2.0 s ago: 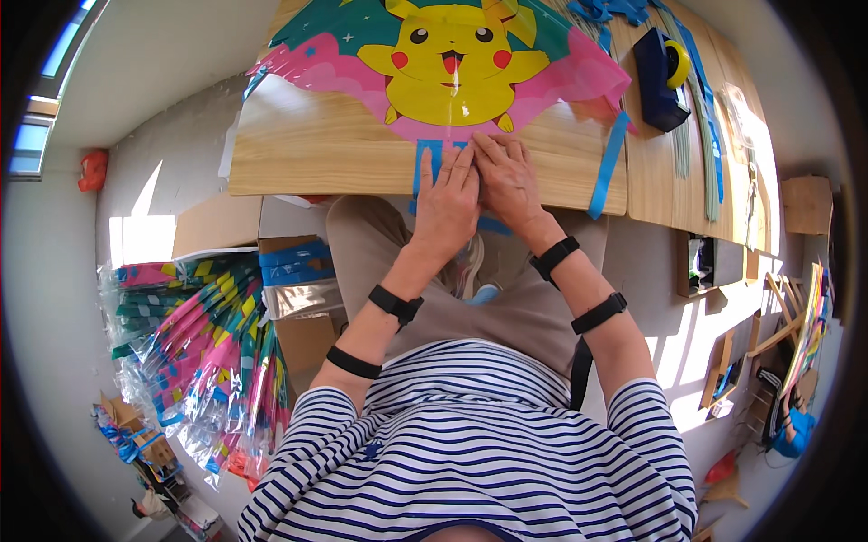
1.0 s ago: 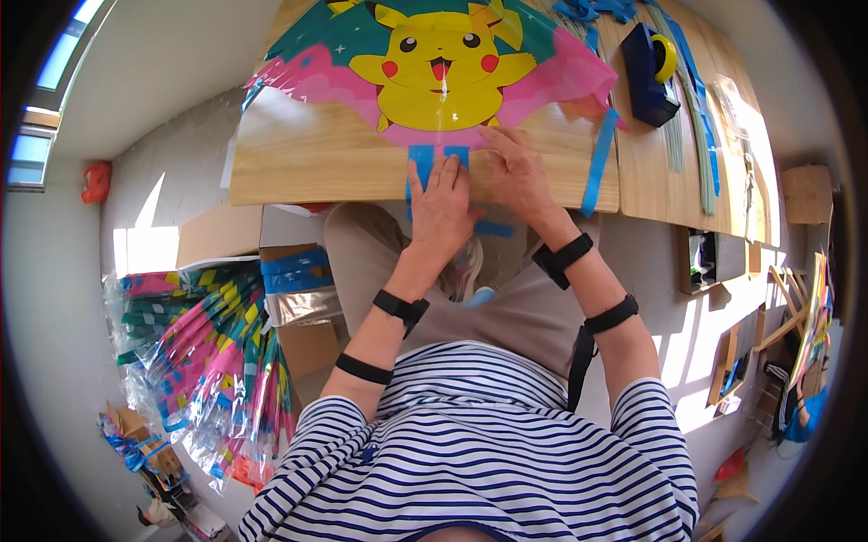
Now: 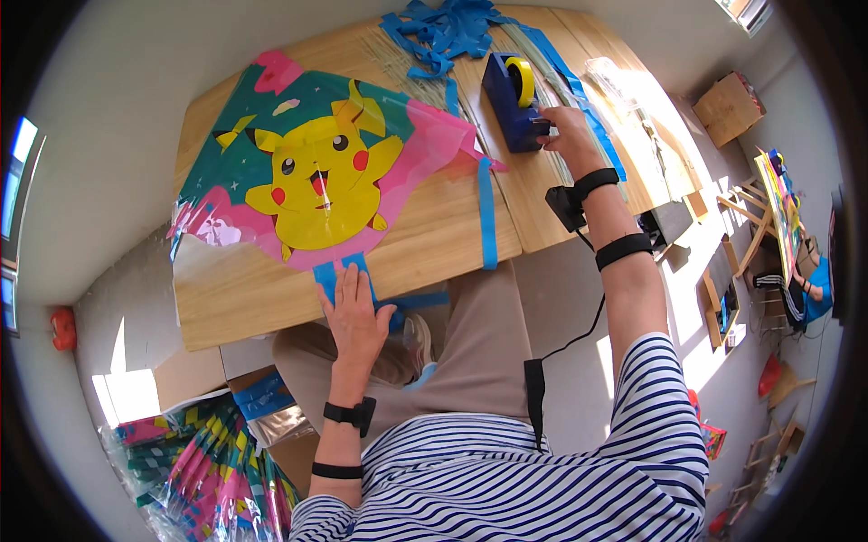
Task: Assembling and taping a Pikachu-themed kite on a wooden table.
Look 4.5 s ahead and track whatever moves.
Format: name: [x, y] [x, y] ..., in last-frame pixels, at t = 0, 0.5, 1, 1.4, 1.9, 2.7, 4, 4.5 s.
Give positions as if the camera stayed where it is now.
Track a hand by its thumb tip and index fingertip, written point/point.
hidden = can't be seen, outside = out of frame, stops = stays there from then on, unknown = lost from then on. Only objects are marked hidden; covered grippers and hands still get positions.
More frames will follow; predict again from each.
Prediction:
piece of clear tape: hidden [538, 127] [539, 136] [540, 134] [539, 137] [413, 182] [341, 248] [341, 251]
right hand: [538, 122]/[539, 112] [540, 130]/[538, 131] [548, 135]/[542, 144] [543, 136]/[539, 136] [537, 137]/[535, 139] [420, 180]/[424, 182] [351, 236]/[352, 238] [351, 239]/[351, 240]

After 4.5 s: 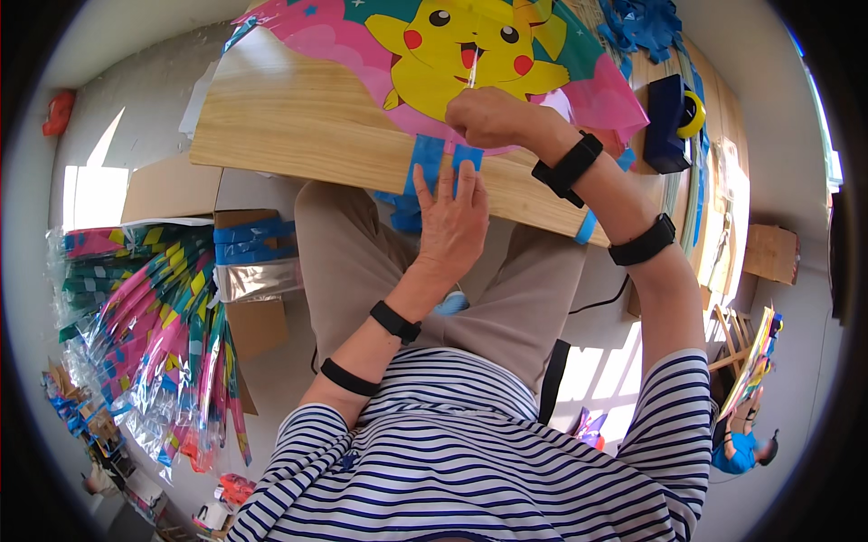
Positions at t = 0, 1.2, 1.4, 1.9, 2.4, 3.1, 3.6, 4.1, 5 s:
right hand: [470, 131]/[468, 131] [467, 132]/[465, 132] [467, 133]/[465, 131] [473, 125]/[471, 121] [466, 135]/[476, 121] [470, 129]/[486, 128] [685, 155]/[682, 157] [685, 156]/[680, 151] [669, 163]/[663, 167]

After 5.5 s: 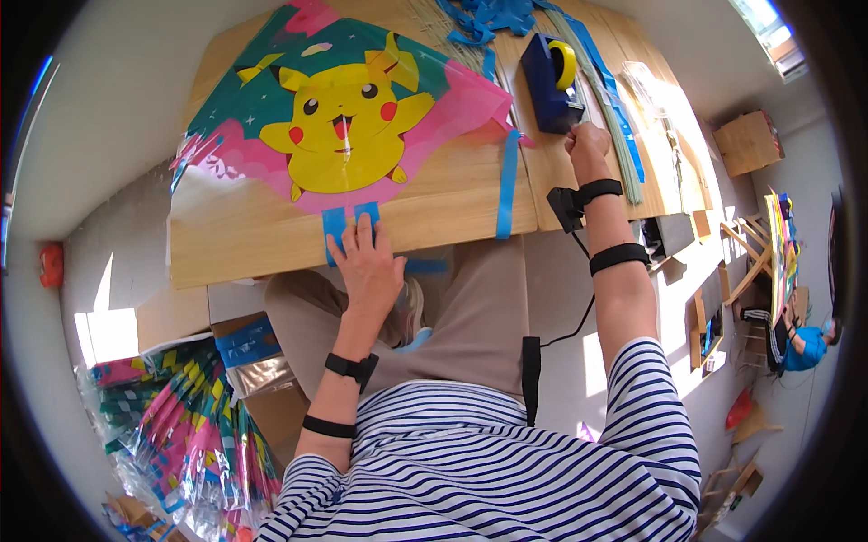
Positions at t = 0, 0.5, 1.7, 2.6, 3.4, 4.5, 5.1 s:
piece of clear tape: [574, 125] [436, 142] [364, 197] [363, 203] [366, 203] [372, 203] [378, 202]
left hand: [398, 263]/[377, 226] [407, 259]/[383, 223] [413, 262]/[391, 228] [416, 262]/[394, 239] [414, 261]/[396, 238] [418, 261]/[398, 233] [412, 263]/[390, 233]
right hand: [572, 126]/[572, 128] [446, 136]/[452, 142] [380, 188]/[380, 187] [377, 193]/[377, 193] [377, 195]/[377, 191] [379, 197]/[390, 186] [388, 190]/[398, 182]

